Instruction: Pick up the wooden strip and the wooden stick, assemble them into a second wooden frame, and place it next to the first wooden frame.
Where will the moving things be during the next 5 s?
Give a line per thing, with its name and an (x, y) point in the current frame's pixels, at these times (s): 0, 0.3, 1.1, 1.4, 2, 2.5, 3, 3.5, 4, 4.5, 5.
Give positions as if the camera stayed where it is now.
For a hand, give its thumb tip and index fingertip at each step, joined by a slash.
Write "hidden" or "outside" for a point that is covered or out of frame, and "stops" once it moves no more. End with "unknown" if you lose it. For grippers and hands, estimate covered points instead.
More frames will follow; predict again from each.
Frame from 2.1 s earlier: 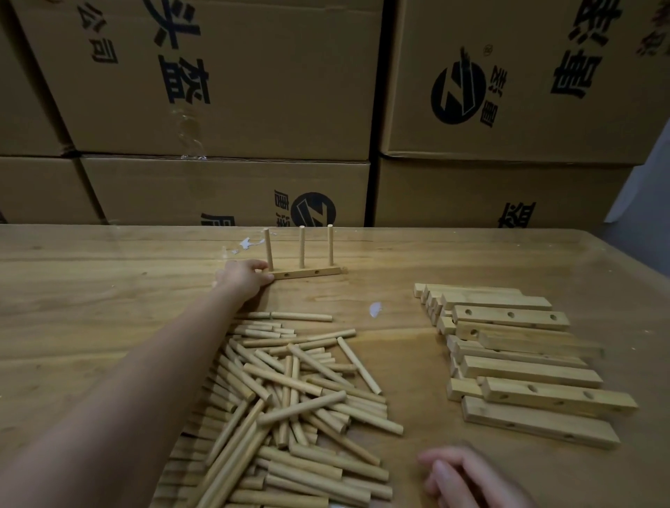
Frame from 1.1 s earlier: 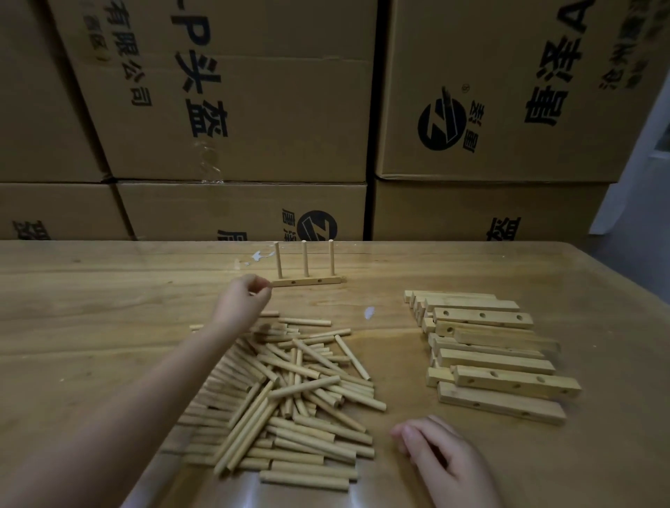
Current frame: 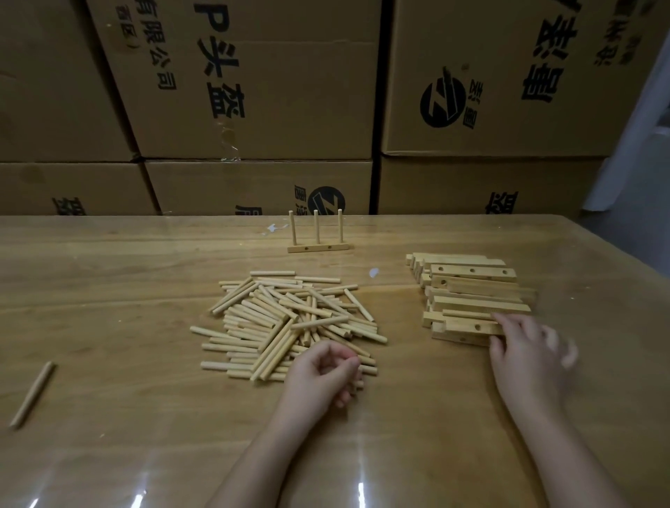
wooden strip with holes: (490, 328) (489, 329) (352, 355) (349, 347) (343, 340) (347, 338) (315, 328) (319, 331) (326, 335) (327, 346) (341, 354)
round wooden stick: (364, 333) (364, 333) (364, 333) (364, 333) (364, 333) (364, 333) (364, 333) (367, 334) (419, 334) (399, 331) (387, 324)
left hand: (355, 362)/(354, 362) (355, 362)/(355, 361) (359, 355)/(360, 332) (351, 348)/(356, 330) (355, 350)/(358, 330) (348, 346)/(358, 329) (318, 330)/(331, 319) (323, 332)/(333, 323) (331, 336)/(342, 324) (322, 324)/(344, 336) (343, 334)/(358, 338)
right hand: (494, 340)/(493, 319) (493, 339)/(491, 324) (369, 371)/(355, 331) (359, 370)/(355, 345) (352, 386)/(354, 351) (348, 386)/(355, 349) (403, 348)/(392, 340) (364, 334)/(369, 312) (403, 337)/(401, 334) (399, 332)/(395, 317) (385, 327)/(383, 317)

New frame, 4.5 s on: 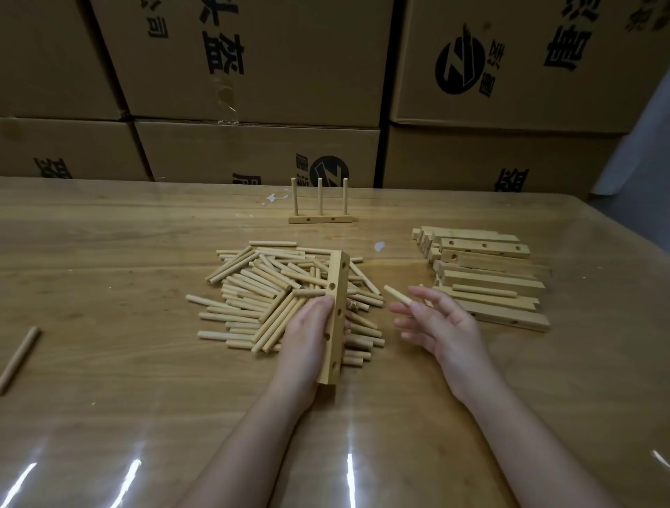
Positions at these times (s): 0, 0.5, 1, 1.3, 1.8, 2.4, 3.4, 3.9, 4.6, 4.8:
wooden strip with holes: (334, 316) (349, 326) (351, 331) (356, 333) (359, 337) (362, 340) (339, 320) (331, 315) stops
round wooden stick: (410, 303) (400, 296) (402, 300) (408, 299) (412, 301) (415, 304) (376, 263) (362, 255) (371, 257) (371, 258)
round wooden stick: (419, 300) (419, 300) (419, 300) (419, 300) (419, 300) (419, 300) (421, 310) (398, 299) (382, 309) (374, 313)
left hand: (329, 294)/(352, 307) (352, 305)/(368, 309) (358, 308)/(367, 286) (366, 314)/(369, 284) (367, 318)/(370, 287) (369, 323)/(369, 290) (334, 297)/(342, 287) (323, 294)/(328, 280) (327, 299)/(335, 283) (326, 298)/(334, 283)
right hand: (411, 304)/(406, 289) (397, 298)/(395, 288) (397, 303)/(393, 292) (403, 301)/(398, 289) (403, 298)/(398, 286) (409, 301)/(400, 292) (435, 317)/(434, 298) (407, 301)/(401, 297) (395, 304)/(381, 308) (389, 307)/(377, 310)

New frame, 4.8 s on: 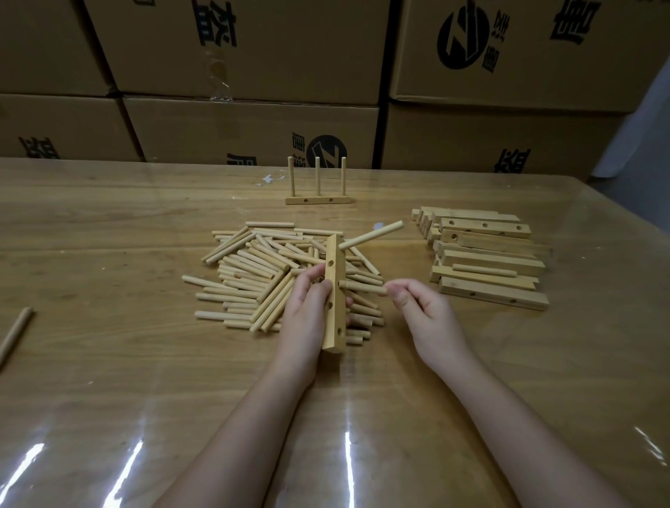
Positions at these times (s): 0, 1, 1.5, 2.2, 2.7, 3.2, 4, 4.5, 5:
wooden strip with holes: (335, 292) (338, 297) (343, 297) (353, 304) (336, 291) (319, 284) (320, 281) (318, 281) (314, 282)
round wooden stick: (372, 235) (379, 248) (386, 249) (402, 258) (371, 230) (336, 216) (326, 213) stops
round wooden stick: (375, 289) (378, 291) (384, 291) (398, 302) (372, 270) (340, 250) (341, 242) (342, 246) (342, 251)
round wooden stick: (363, 310) (363, 310) (363, 310) (363, 310) (363, 310) (357, 313) (372, 278) (361, 301) (357, 307)
left hand: (325, 277)/(333, 261) (336, 280)/(339, 270) (340, 280)/(345, 268) (351, 287)/(362, 271) (328, 276)/(338, 264) (309, 268)/(322, 258) (307, 265)/(315, 256) (306, 264)/(318, 257) (299, 267)/(302, 255)
right hand: (389, 285)/(377, 289) (391, 291)/(384, 286) (391, 282)/(380, 276) (436, 264)/(431, 252) (409, 278)/(405, 265) (366, 316)/(365, 313) (407, 282)/(387, 277) (385, 301)/(371, 297) (380, 304)/(365, 296)

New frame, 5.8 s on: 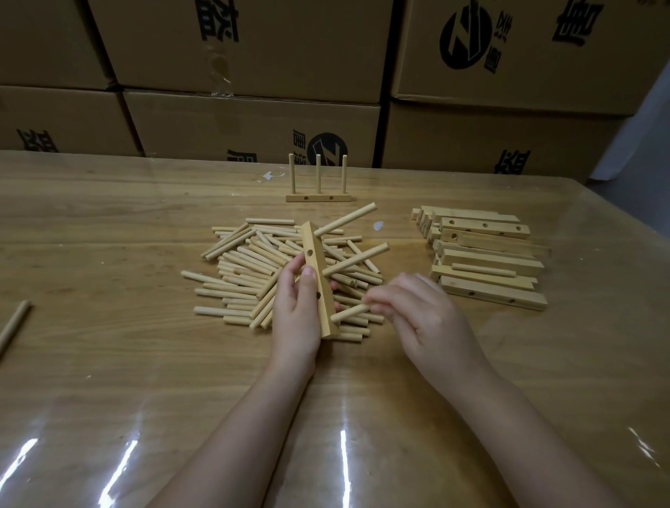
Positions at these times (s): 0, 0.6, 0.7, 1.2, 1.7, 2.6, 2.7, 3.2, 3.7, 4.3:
wooden strip with holes: (318, 279) (322, 279) (318, 278) (315, 278) (316, 279) (329, 282) (334, 284) (342, 289) (346, 290) (363, 304)
round wooden stick: (345, 219) (349, 221) (344, 220) (343, 222) (343, 222) (360, 226) (368, 229) (381, 238) (384, 238) (414, 251)
round wooden stick: (356, 259) (361, 261) (357, 258) (355, 260) (355, 261) (369, 266) (375, 269) (384, 281) (389, 280) (406, 297)
round wooden stick: (363, 308) (374, 304) (371, 300) (366, 302) (366, 302) (381, 310) (385, 315) (390, 329) (393, 328) (400, 346)
left hand: (309, 266)/(310, 251) (314, 266)/(313, 250) (311, 265)/(311, 250) (307, 265)/(305, 251) (308, 266)/(304, 251) (323, 268)/(323, 253) (326, 270)/(328, 254) (338, 279)/(339, 259) (342, 277)/(343, 258) (359, 287)/(373, 271)
right hand: (379, 299)/(369, 298) (377, 303)/(378, 270) (389, 294)/(392, 268) (390, 295)/(382, 284) (390, 293)/(380, 288) (435, 265)/(414, 253) (433, 264)/(419, 250) (413, 282)/(406, 273) (448, 262)/(428, 252) (448, 260)/(447, 239)

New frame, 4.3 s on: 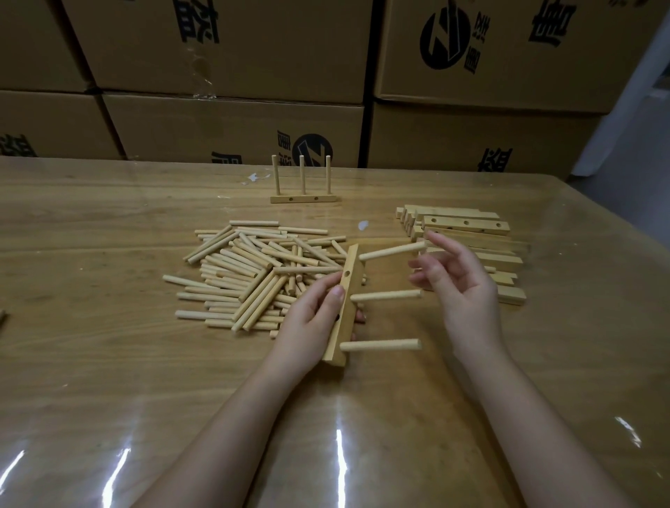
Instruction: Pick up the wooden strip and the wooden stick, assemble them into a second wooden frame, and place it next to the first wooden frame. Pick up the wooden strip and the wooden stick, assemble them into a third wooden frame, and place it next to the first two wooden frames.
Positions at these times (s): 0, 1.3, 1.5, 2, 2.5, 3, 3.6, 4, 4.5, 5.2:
wooden strip with holes: (344, 304) (309, 206) (305, 204) stops
wooden strip with holes: (509, 295) (509, 295) (509, 295) (509, 295) (509, 295) (509, 295) (509, 295) (509, 295) (509, 295) (475, 288)
round wooden stick: (393, 250) (276, 167) (277, 173) (273, 182) stops
round wooden stick: (386, 295) (314, 174) (308, 176) (302, 182) stops
round wooden stick: (380, 345) (349, 181) (336, 180) (328, 181) stops
left hand: (340, 287)/(353, 271) (333, 295)/(342, 282) (340, 302)/(345, 289) (347, 298)/(346, 272) (351, 300)/(349, 275) (354, 302)/(347, 273) (356, 305)/(348, 280) (348, 302)/(348, 289) (341, 303)/(347, 300) (343, 294)/(348, 301)
right hand: (426, 258)/(424, 238) (345, 215)/(349, 205) (335, 208)/(340, 198) (329, 205)/(332, 197) (331, 205)/(334, 197) (331, 204)/(335, 196) (330, 204)/(337, 196) (347, 224)/(350, 211) (372, 316)/(361, 317) (417, 296)/(431, 259)

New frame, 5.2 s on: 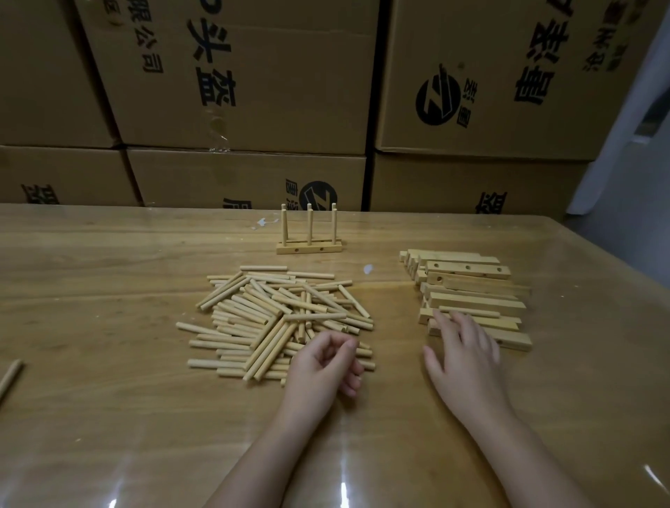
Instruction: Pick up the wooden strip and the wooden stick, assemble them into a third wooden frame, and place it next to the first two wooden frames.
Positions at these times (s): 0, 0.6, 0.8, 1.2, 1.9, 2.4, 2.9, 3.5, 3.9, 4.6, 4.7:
wooden strip with holes: (482, 335) (457, 348) (407, 348) (373, 324) (367, 319) (368, 298) (351, 288) (333, 329) (345, 332) (342, 340) (339, 343)
wooden strip with holes: (470, 319) (470, 319) (470, 319) (470, 319) (466, 333) (467, 342) (467, 351) (471, 355) stops
round wooden stick: (469, 311) (469, 311) (469, 311) (469, 311) hidden hidden hidden hidden (467, 338) (422, 322) (422, 327)
left hand: (352, 342)/(357, 349) (354, 345)/(359, 348) (373, 361)/(371, 329) (335, 330)/(347, 330) (323, 324)/(338, 325) (326, 328)/(341, 317) (329, 333)/(345, 313) (338, 322)/(355, 354) (347, 329)/(378, 346) (339, 336)/(361, 347) (340, 336)/(359, 341)
right hand: (424, 342)/(436, 305) (419, 343)/(416, 322) (390, 358)/(381, 338) (446, 335)/(462, 300) (452, 339)/(462, 317) (451, 337)/(460, 322) (449, 339)/(445, 318) (448, 340)/(452, 311) (445, 337)/(445, 327) (431, 326)/(425, 322) (428, 330)/(424, 324)

